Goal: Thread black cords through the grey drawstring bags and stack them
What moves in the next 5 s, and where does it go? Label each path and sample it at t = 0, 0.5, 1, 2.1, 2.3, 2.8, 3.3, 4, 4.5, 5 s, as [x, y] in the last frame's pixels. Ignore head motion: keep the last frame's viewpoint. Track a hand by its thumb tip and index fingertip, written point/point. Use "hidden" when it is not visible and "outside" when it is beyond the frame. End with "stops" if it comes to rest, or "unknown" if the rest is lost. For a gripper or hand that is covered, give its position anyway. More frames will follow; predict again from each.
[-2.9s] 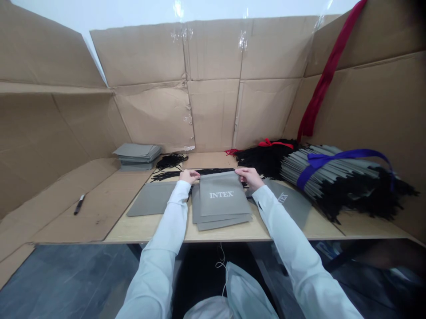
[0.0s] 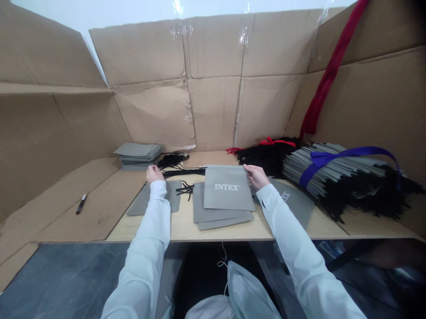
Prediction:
grey INTEX drawstring bag: [227, 187] [227, 187] [226, 189] [220, 191] [219, 191] [220, 190] [221, 191] [221, 191] [219, 189] [215, 186]
black cord: [172, 173] [181, 171] [191, 174] [193, 174] [192, 174] [192, 172] [195, 174] [192, 173] [194, 172] [184, 172]
thin metal threading rod: [198, 167] [200, 167] [201, 168] hidden hidden hidden hidden hidden [239, 167] [244, 163]
left hand: [156, 168]/[157, 167] [193, 168]/[191, 162] [201, 171]/[198, 171] [203, 177]/[196, 169] [202, 176]/[196, 170] [199, 172]/[195, 170] [196, 166]/[197, 170] [204, 178]/[198, 172] [202, 176]/[196, 172] [197, 174]/[192, 171]
right hand: [243, 166]/[244, 167] [243, 166]/[244, 167] [242, 167]/[242, 167] [237, 169]/[236, 169] [236, 170]/[235, 170] [237, 170]/[236, 170] [237, 170]/[235, 171] [237, 170]/[236, 171] [243, 166]/[245, 166] [261, 159]/[262, 162]

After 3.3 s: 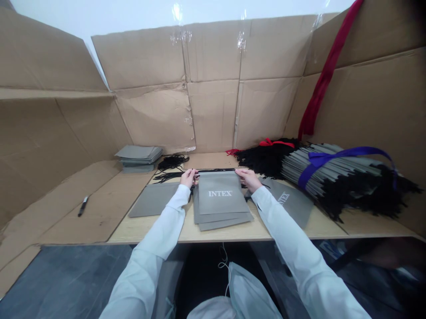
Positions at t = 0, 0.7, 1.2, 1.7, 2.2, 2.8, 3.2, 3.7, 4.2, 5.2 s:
grey INTEX drawstring bag: [221, 192] [221, 192] [220, 190] [216, 187] [205, 188] [202, 187] [176, 166] [220, 194] [215, 193] [215, 193]
black cord: [195, 175] [192, 175] [194, 174] [184, 174] [224, 168] [222, 170] [194, 164] [228, 202] [227, 202] [216, 173]
thin metal threading rod: hidden hidden [238, 168] [244, 164] [254, 164] [251, 163] [254, 165] [253, 167] stops
left hand: [196, 168]/[197, 171] [204, 179]/[198, 173] [202, 177]/[196, 174] [197, 176]/[192, 173] [186, 175]/[183, 172] [183, 174]/[180, 172] [169, 142]/[166, 138] [235, 192]/[236, 184] [204, 206]/[208, 198] [197, 164]/[193, 162]
right hand: [236, 171]/[235, 172] [236, 171]/[235, 172] [243, 167]/[244, 167] [260, 160]/[261, 163] [278, 159]/[278, 162] [282, 163]/[282, 164] [280, 161]/[281, 165] [280, 163]/[279, 166] [278, 163]/[278, 166] [276, 166]/[277, 166]

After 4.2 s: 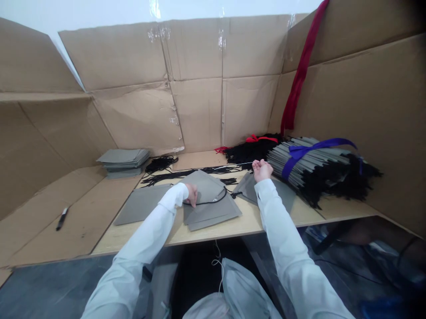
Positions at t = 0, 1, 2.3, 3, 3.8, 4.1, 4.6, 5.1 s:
black cord: [216, 200] [205, 172] [208, 182] stops
thin metal threading rod: [237, 164] [237, 164] [234, 166] [221, 167] stops
left hand: [194, 206]/[197, 198] [185, 165]/[180, 163] [189, 184]/[196, 181] [205, 172]/[200, 163] [203, 174]/[201, 169] [204, 175]/[203, 168] [202, 175]/[202, 170] [201, 169]/[203, 169]
right hand: [262, 159]/[263, 161] [261, 161]/[262, 162] [259, 162]/[259, 162] [243, 159]/[245, 161] [243, 160]/[246, 161] [244, 160]/[245, 161] [245, 162]/[247, 162] [242, 164]/[246, 163]

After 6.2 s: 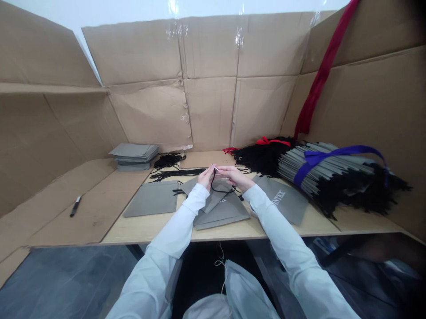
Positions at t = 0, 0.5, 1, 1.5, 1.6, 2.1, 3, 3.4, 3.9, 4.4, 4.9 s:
grey INTEX drawstring bag: [214, 194] [214, 194] [203, 183] [208, 191] [207, 191] [204, 190] [206, 194] [208, 194] [211, 196] stops
black cord: [219, 190] [225, 188] [248, 178] [241, 183] [237, 184] [225, 183] [223, 181] [223, 179] hidden hidden hidden
thin metal threading rod: [217, 168] [222, 169] [273, 167] [263, 174] [260, 173] [256, 169] [254, 167] [250, 164] [243, 168] [243, 169] [235, 170]
left hand: [214, 166]/[217, 165] [215, 169]/[219, 168] [229, 188]/[233, 186] [224, 181]/[222, 179] [220, 178]/[219, 177] [210, 172]/[215, 166] [209, 173]/[213, 168] [210, 173]/[213, 169] [213, 175]/[211, 174] stops
right hand: [218, 172]/[212, 170] [219, 172]/[220, 178] [246, 158]/[246, 160] [240, 166]/[239, 168] [234, 169]/[234, 172] [223, 172]/[225, 173] [224, 170]/[224, 172] [222, 172]/[221, 173] [218, 175]/[219, 176] [218, 177]/[217, 172] [259, 158]/[257, 158]

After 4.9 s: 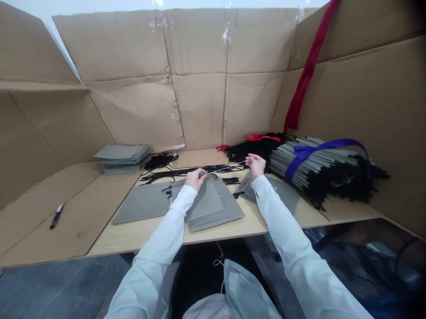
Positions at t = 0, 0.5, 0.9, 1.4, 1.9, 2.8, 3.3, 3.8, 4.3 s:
grey INTEX drawstring bag: [206, 198] [212, 199] [213, 199] [222, 186] [225, 183] stops
thin metal threading rod: [228, 167] [223, 167] [215, 172] hidden hidden hidden [195, 164] hidden hidden
left hand: [206, 176]/[206, 173] [212, 177]/[213, 174] [214, 176]/[214, 173] [200, 172]/[198, 169] [195, 170]/[193, 167] stops
right hand: [251, 155]/[249, 155] [237, 156]/[238, 157] [217, 173]/[216, 173] [233, 162]/[233, 163] [239, 161]/[239, 165] [240, 160]/[238, 166] [239, 163]/[236, 167] [239, 162]/[236, 165] [240, 163]/[240, 165]

